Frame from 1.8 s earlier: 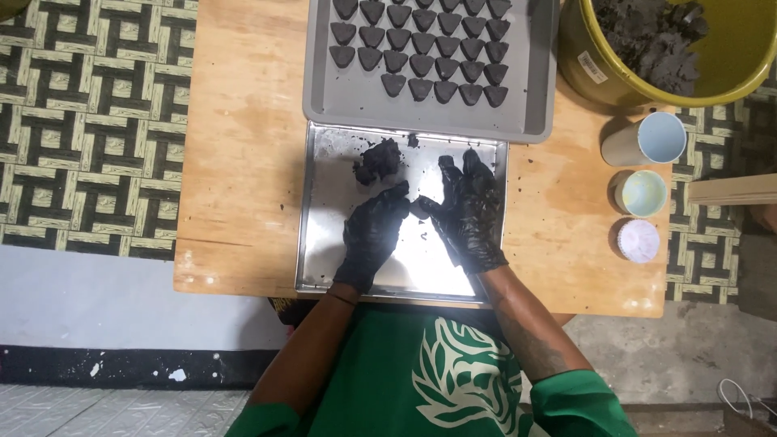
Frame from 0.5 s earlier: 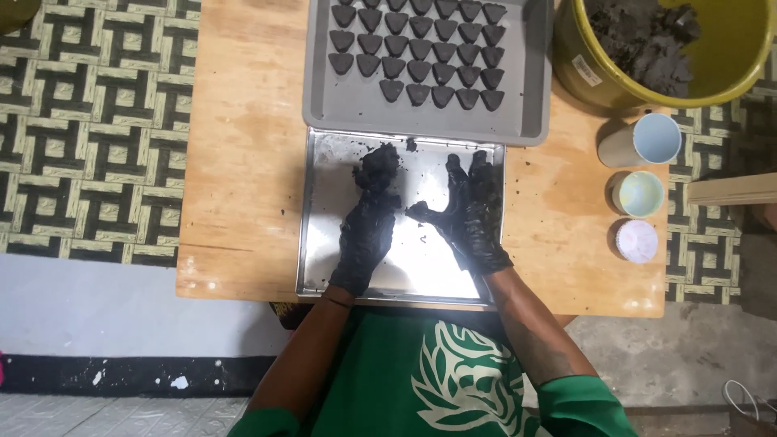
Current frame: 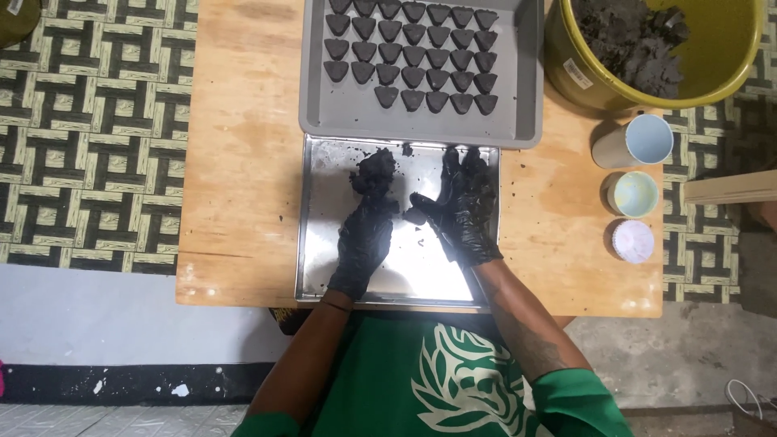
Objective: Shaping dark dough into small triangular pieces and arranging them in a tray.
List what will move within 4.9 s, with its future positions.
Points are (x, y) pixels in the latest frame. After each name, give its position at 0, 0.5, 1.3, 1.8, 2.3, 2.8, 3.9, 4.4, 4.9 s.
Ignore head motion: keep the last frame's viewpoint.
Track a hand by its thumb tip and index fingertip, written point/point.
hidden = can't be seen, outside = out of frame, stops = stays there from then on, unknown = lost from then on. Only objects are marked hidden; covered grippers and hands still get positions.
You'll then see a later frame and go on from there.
left hand: (391, 219)/(387, 209) (393, 217)/(387, 210) (389, 214)/(385, 203) (388, 210)/(391, 202) (387, 206)/(384, 196) (383, 211)/(386, 196) (387, 203)/(381, 190) (383, 205)/(383, 184) (385, 196)/(383, 173)
right hand: (405, 195)/(450, 145) (398, 209)/(443, 156) (419, 189)/(450, 149) (391, 248)/(406, 185) (387, 257)/(389, 203) (397, 238)/(410, 181) (391, 243)/(413, 187) (389, 259)/(391, 204) (389, 232)/(407, 181)

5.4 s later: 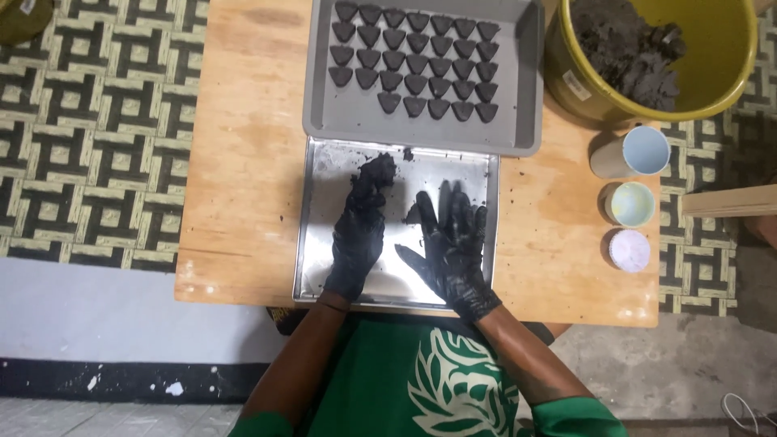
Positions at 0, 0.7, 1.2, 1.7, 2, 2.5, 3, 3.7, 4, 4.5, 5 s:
left hand: (381, 213)/(375, 189) (382, 214)/(378, 192) (383, 216)/(380, 194) (384, 220)/(381, 199) (384, 220)/(382, 199) (386, 221)/(385, 203) (387, 224)/(386, 206) (388, 226)/(388, 210) (388, 228)/(388, 211) (415, 233)/(404, 199) (410, 226)/(411, 221)
right hand: (393, 245)/(418, 191) (396, 236)/(414, 191) (406, 238)/(422, 195) (386, 249)/(399, 203) (387, 260)/(396, 214) (414, 216)/(431, 199) (425, 215)/(427, 208) (409, 211)/(442, 176) (406, 206)/(437, 170) (426, 211)/(437, 193) (424, 230)/(422, 209)

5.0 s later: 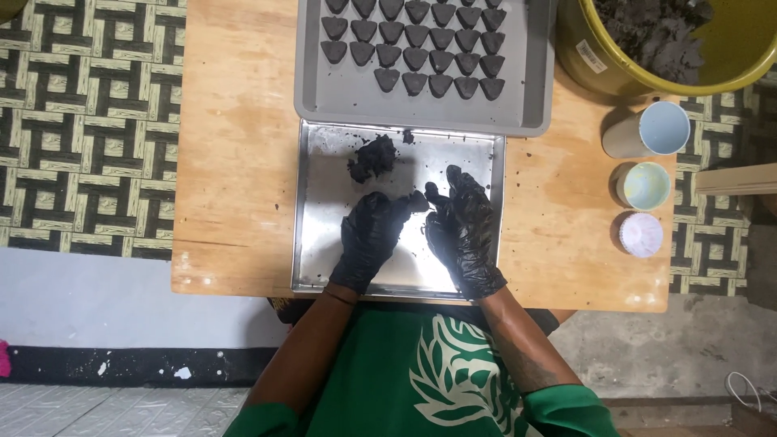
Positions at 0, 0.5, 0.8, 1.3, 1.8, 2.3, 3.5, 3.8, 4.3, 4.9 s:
triangular dark dough piece: (416, 202) (415, 201) (415, 201) (416, 201) (416, 200) (418, 206) (415, 202) (414, 203) (411, 202) (402, 182)
small triangular metal cutter: (415, 203) (414, 202) (412, 202) (413, 202) (414, 202) (406, 218) (415, 240) stops
left hand: (412, 212)/(413, 206) (410, 195)/(408, 182) (414, 194)/(414, 182) (416, 200)/(416, 189) (417, 203)/(417, 193) (404, 205)/(404, 197) (408, 212)/(406, 178) (405, 214)/(404, 178) (414, 213)/(407, 186) (400, 198)/(389, 187)
right hand: (428, 214)/(425, 192) (427, 202)/(427, 193) (421, 199)/(431, 188) (423, 202)/(425, 197) (429, 203)/(424, 196) (426, 209)/(417, 206) (420, 194)/(430, 182) (418, 197)/(438, 176) (416, 201)/(411, 177) (391, 191)/(385, 173)

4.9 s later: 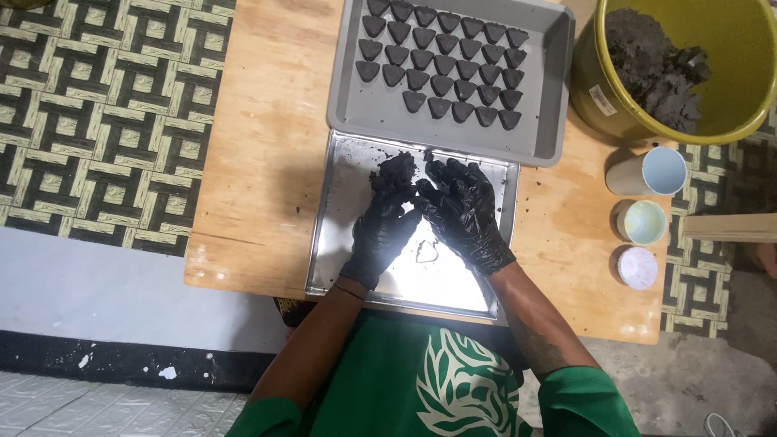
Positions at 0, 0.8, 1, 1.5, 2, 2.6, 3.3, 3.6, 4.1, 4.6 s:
triangular dark dough piece: (424, 194) (389, 113) (391, 95) (388, 105) (384, 99) (387, 95) stops
left hand: (419, 210)/(410, 198) (405, 202)/(399, 190) (404, 205)/(400, 196) (401, 202)/(391, 187) (399, 203)/(393, 194) (400, 206)/(400, 193) (412, 240)/(411, 221) (397, 235)/(406, 224) (385, 217)/(380, 209) (389, 216)/(378, 208)
right hand: (412, 202)/(410, 184) (385, 104)/(386, 92) (379, 91)/(382, 73) (379, 122)/(412, 32) (380, 103)/(422, 35) (382, 96)/(428, 34) (451, 236)/(450, 220) (454, 247)/(457, 203) (431, 201)/(458, 144) (425, 210)/(462, 145)

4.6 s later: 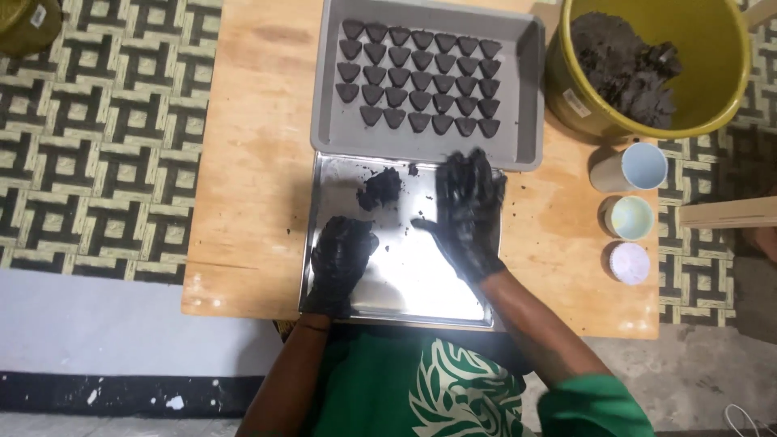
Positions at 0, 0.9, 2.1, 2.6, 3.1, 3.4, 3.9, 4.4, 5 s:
small triangular metal cutter: hidden hidden (363, 235) (336, 234) (334, 235) (331, 239) (331, 233) (356, 216) (367, 224)
left hand: (379, 233)/(367, 226) (377, 236)/(361, 223) (354, 227)/(350, 221) (339, 224)/(335, 211) (336, 228)/(334, 212) (336, 225)/(333, 213) (335, 218)/(334, 210) (352, 205)/(348, 190) (359, 212)/(352, 185)
right hand: (412, 224)/(442, 159) (401, 237)/(424, 168) (413, 174)/(416, 133) (360, 241)/(385, 171) (352, 264)/(378, 196) (345, 215)/(389, 149) (346, 217)/(375, 143) (440, 239)/(478, 152) (390, 273)/(448, 234)

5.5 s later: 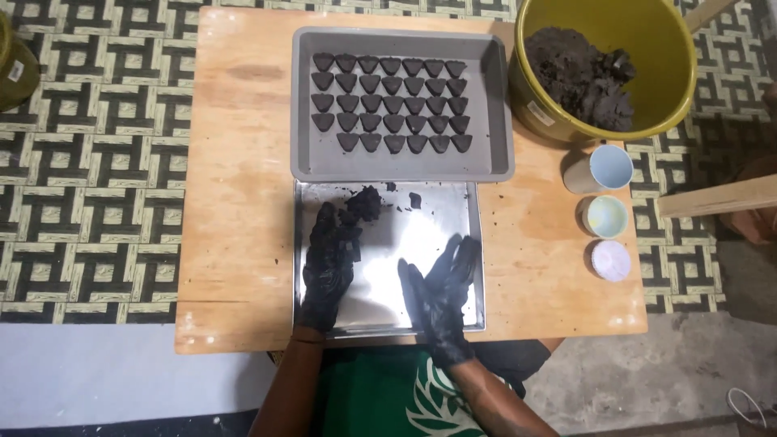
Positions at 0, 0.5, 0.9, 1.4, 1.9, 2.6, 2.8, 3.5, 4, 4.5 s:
left hand: (353, 247)/(351, 225) (341, 233)/(335, 212) (344, 229)/(322, 201) (329, 219)/(319, 197) (342, 222)/(341, 205) (335, 211)/(341, 197) (345, 213)/(345, 202) (332, 211)/(338, 206) (338, 206)/(346, 199) (339, 206)/(349, 188)
right hand: (397, 258)/(456, 233) (373, 206)/(415, 184) (376, 219)/(404, 196) (350, 211)/(374, 186) (343, 217)/(384, 184) (357, 215)/(364, 196) (353, 212)/(353, 199) (361, 220)/(366, 216) (365, 252)/(367, 246) (430, 233)/(423, 229)

